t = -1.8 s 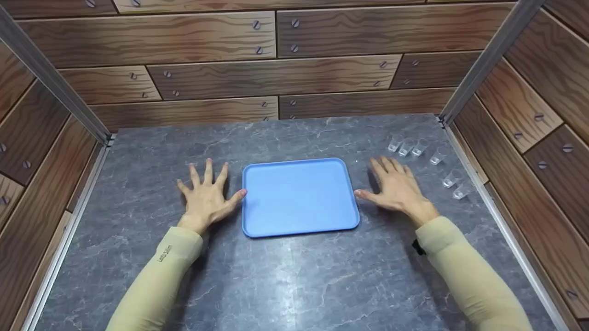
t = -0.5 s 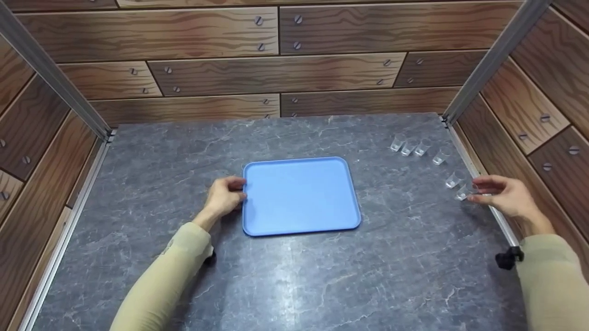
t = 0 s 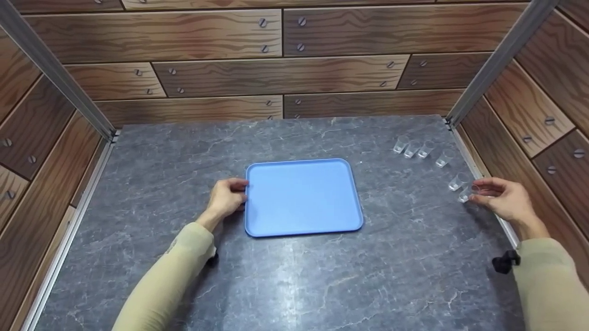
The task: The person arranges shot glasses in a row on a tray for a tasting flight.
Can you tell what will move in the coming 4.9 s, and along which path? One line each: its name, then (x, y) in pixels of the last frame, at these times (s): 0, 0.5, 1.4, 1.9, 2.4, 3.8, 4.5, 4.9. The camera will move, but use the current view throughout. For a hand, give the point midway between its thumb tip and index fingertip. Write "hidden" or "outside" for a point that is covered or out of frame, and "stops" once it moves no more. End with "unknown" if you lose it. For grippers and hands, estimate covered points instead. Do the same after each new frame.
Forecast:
clear shot glass: (467, 194) (461, 198) (387, 175) (338, 172) (297, 173) (259, 178) stops
right hand: (470, 196) (468, 197) (394, 176) (346, 173) (303, 173) (271, 177) (324, 169) (367, 168)

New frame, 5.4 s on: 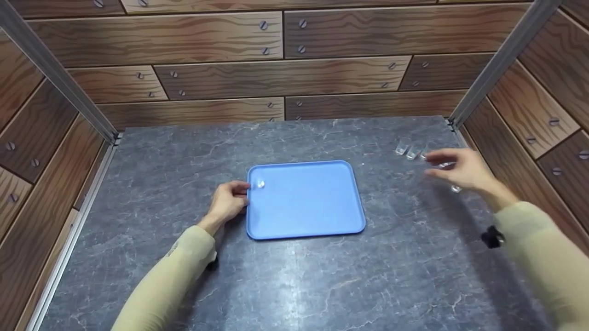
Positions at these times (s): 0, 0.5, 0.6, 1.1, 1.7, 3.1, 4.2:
clear shot glass: (457, 187) (457, 187) (457, 187) (457, 187) (460, 184) (381, 176) (293, 178)
right hand: (430, 170) (464, 176) (464, 179) (466, 184) (462, 184) (387, 175) (300, 176)

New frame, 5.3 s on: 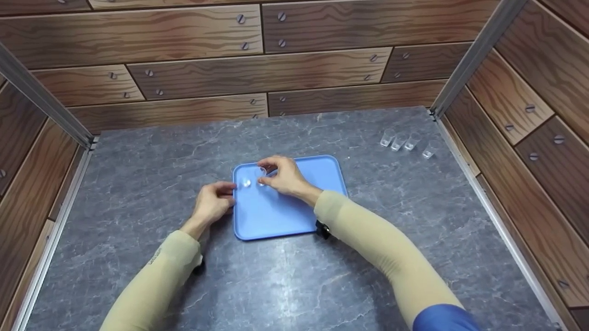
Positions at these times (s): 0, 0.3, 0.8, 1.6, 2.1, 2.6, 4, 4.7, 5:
clear shot glass: (429, 151) (429, 151) (429, 151) (429, 151) (429, 151) (429, 151) (411, 156) (353, 160) (332, 163)
right hand: (268, 178) (273, 175) (308, 161) (384, 147) (425, 149) (435, 149) (416, 154) (359, 159) (336, 162)

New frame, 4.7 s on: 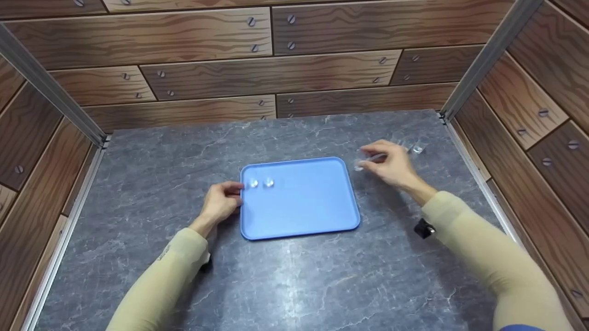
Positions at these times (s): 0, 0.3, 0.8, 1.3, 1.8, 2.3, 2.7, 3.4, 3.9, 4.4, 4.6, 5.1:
clear shot glass: (361, 163) (339, 165) (307, 170) (289, 176) stops
right hand: (367, 161) (343, 165) (313, 169) (295, 175) (292, 175) (291, 178) (298, 175) (340, 165) (386, 151) (427, 146) (432, 147) (429, 150)

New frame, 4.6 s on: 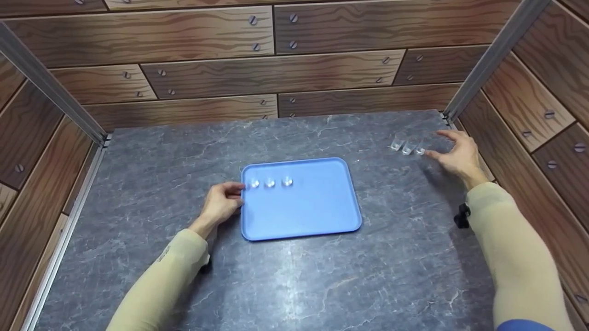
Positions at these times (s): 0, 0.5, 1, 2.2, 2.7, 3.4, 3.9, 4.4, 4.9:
clear shot glass: (421, 147) (421, 147) (421, 147) (416, 156) (384, 159) (335, 163) (313, 172) (305, 175) (303, 177)
right hand: (435, 148) (432, 151) (429, 149) (423, 154) (391, 158) (343, 162) (320, 170) (312, 173) (310, 176)

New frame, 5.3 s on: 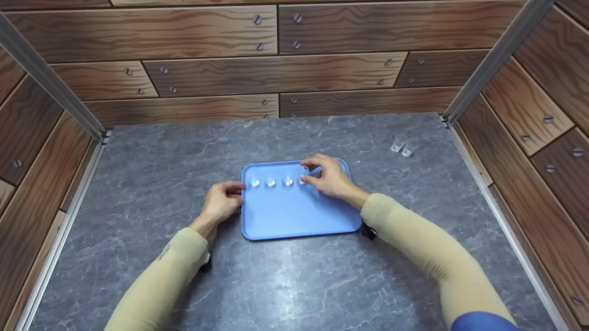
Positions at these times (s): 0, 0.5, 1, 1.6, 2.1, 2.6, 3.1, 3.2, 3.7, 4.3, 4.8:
clear shot glass: (408, 149) (408, 149) (408, 149) (408, 149) (408, 149) (408, 150) (408, 151) (407, 153) (389, 157) (348, 166) (326, 172)
right hand: (309, 176) (324, 176) (361, 165) (407, 150) (417, 150) (418, 149) (415, 149) (414, 150) (396, 155) (354, 165) (331, 171)

